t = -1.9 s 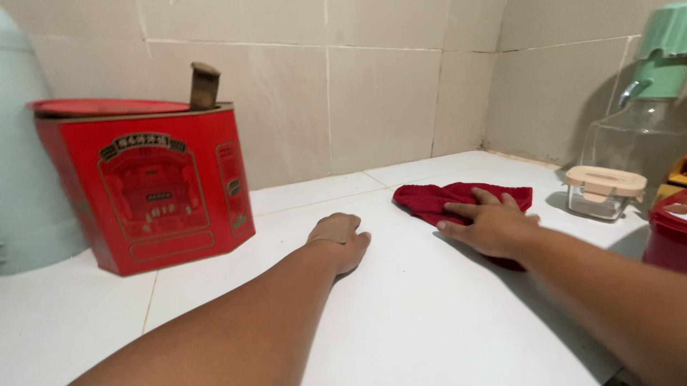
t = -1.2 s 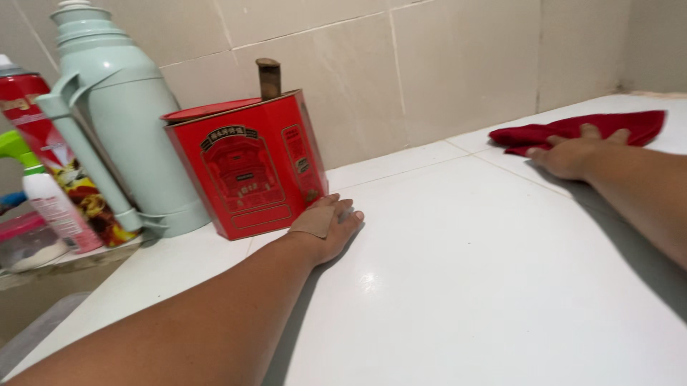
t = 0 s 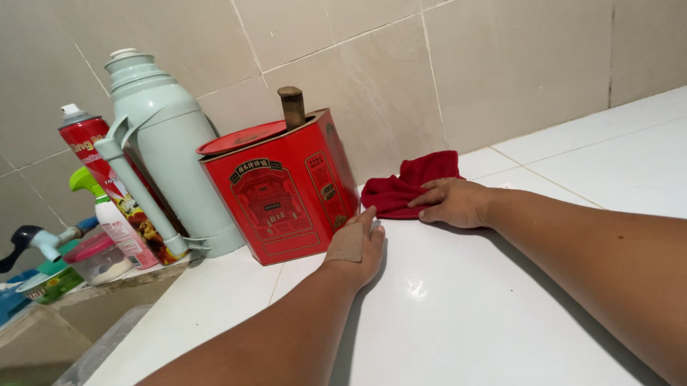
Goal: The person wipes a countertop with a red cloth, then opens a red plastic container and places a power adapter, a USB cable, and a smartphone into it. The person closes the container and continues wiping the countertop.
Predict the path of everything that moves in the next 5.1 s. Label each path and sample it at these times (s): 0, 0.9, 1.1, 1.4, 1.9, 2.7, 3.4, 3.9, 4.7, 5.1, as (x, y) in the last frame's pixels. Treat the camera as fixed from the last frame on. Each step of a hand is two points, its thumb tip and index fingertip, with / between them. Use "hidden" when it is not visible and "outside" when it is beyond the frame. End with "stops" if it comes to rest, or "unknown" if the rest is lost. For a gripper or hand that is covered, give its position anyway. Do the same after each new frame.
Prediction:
red cloth: (413, 186) (404, 195) (401, 218) (378, 269) (658, 186) (324, 305) outside outside hidden outside
left hand: (375, 229)/(369, 209) (360, 241)/(354, 221) (348, 241)/(337, 227) (333, 245)/(325, 234) (321, 260)/(323, 255) (273, 302)/(281, 275) outside outside outside/(10, 372) outside
right hand: (421, 218)/(414, 207) (427, 222)/(410, 215) (431, 249)/(413, 244) (405, 334)/(398, 307) (665, 208)/(633, 168) (343, 352)/(327, 328) outside outside unknown

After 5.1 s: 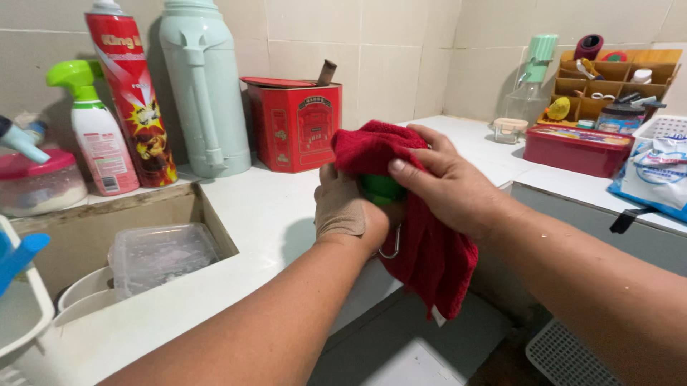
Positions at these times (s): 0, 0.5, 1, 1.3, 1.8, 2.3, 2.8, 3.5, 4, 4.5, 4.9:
red cloth: (419, 214) (488, 212) (550, 168) (516, 190) (432, 197) (545, 188) (479, 197) (472, 178) (428, 191) (349, 195) (269, 186)
green watermelon-pattern bottle: (381, 195) (439, 168) (463, 136) (442, 119) (440, 107) (481, 125) (555, 145) (548, 147) stops
left hand: (405, 199)/(358, 155) (457, 153)/(417, 147) (488, 125)/(440, 122) (460, 106)/(423, 110) (457, 100)/(425, 95) (501, 115)/(470, 112) (576, 140)/(552, 132) (460, 121)/(435, 114) (393, 167)/(366, 160) (288, 174)/(260, 166) (253, 194)/(221, 189)
right hand: (401, 159)/(393, 139) (504, 161)/(495, 149) (570, 101)/(562, 102) (529, 132)/(531, 128) (423, 186)/(412, 167) (536, 171)/(546, 156) (498, 178)/(490, 170) (470, 167)/(470, 153) (434, 184)/(428, 165) (341, 190)/(347, 170) (258, 187)/(262, 166)

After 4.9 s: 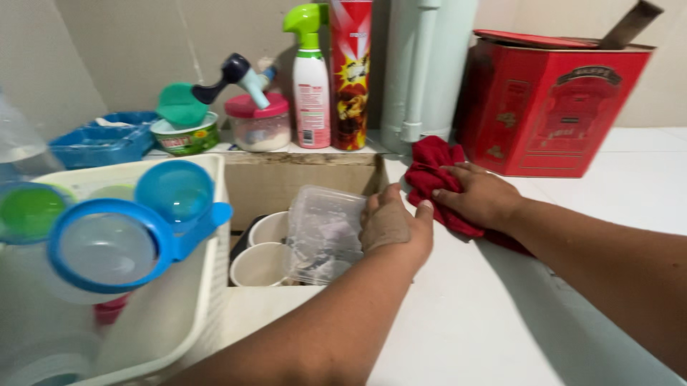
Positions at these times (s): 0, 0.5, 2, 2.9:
red cloth: (445, 190) (473, 307) (634, 320) outside
left hand: (429, 205)/(393, 185) (383, 170)/(376, 191) (563, 233)/(531, 212) (589, 84)/(544, 64)
right hand: (435, 194)/(447, 165) (492, 338)/(457, 277) (611, 291)/(613, 241) (603, 97)/(620, 33)

